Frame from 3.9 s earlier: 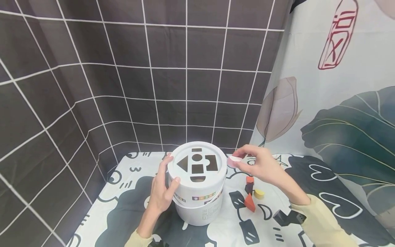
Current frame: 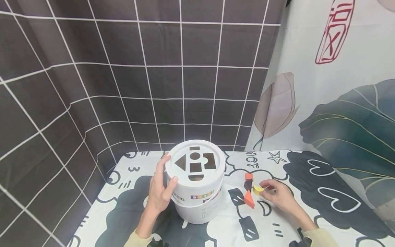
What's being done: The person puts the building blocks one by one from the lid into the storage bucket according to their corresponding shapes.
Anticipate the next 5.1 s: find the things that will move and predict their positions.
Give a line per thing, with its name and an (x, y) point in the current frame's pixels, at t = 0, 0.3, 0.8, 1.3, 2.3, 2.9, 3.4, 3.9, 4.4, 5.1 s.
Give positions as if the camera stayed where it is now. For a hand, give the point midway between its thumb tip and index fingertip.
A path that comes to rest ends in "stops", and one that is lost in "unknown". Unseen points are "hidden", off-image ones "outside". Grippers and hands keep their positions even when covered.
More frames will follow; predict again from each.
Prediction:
yellow semicircle block: (258, 190) (258, 190) (258, 190) (258, 184) (254, 169) (246, 161) (230, 160) (212, 163) (200, 170) (195, 178)
right hand: (264, 192) (263, 192) (262, 192) (263, 186) (259, 170) (252, 162) (235, 160) (217, 164) (206, 171) (200, 175)

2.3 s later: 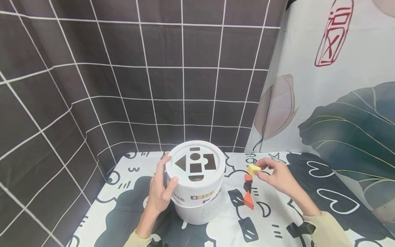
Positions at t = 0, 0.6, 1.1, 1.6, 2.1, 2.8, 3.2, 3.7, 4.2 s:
yellow semicircle block: (254, 169) (246, 161) (230, 160) (213, 164) (201, 170) (195, 179) hidden hidden hidden
right hand: (259, 171) (251, 163) (235, 161) (218, 165) (206, 172) (200, 175) (226, 162) (253, 169) (260, 183)

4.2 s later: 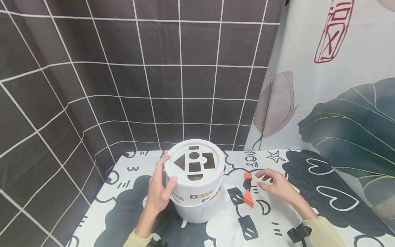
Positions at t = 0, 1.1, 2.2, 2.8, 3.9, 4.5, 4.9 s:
orange cube block: (248, 176) (248, 176) (250, 175) (247, 166) (226, 155) (200, 160) (194, 167)
right hand: (260, 181) (255, 178) (256, 177) (253, 167) (232, 157) (207, 162) (202, 166)

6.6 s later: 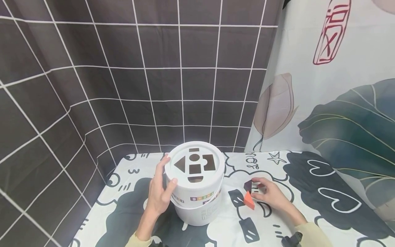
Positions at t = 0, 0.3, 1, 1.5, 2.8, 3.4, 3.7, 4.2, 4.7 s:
dark purple triangular block: (248, 186) (248, 186) (249, 184) (248, 176) (227, 154) (195, 156) (186, 158) (179, 161) hidden
right hand: (254, 189) (253, 187) (253, 185) (253, 176) (234, 154) (203, 156) (192, 160) (185, 161) (208, 151)

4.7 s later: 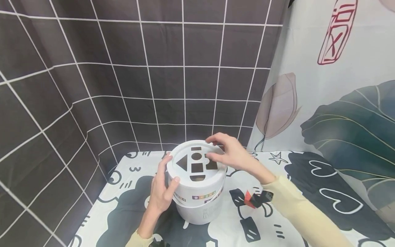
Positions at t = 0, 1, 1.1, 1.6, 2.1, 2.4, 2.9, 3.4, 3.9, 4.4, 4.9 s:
orange triangular block: (249, 200) (249, 200) (249, 200) (249, 200) (250, 200) (249, 200) (250, 194) (251, 180) (249, 166) (237, 157) (218, 153)
right hand: (210, 150) (260, 186) (260, 189) (256, 197) (254, 200) (252, 200) (254, 194) (255, 180) (253, 167) (241, 157) (223, 153)

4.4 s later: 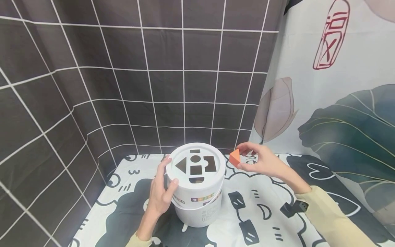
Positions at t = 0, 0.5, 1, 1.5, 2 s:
orange triangular block: (235, 158) (217, 154) (192, 153) (183, 157) hidden
right hand: (240, 159) (221, 155) (198, 154) (188, 158) (190, 161)

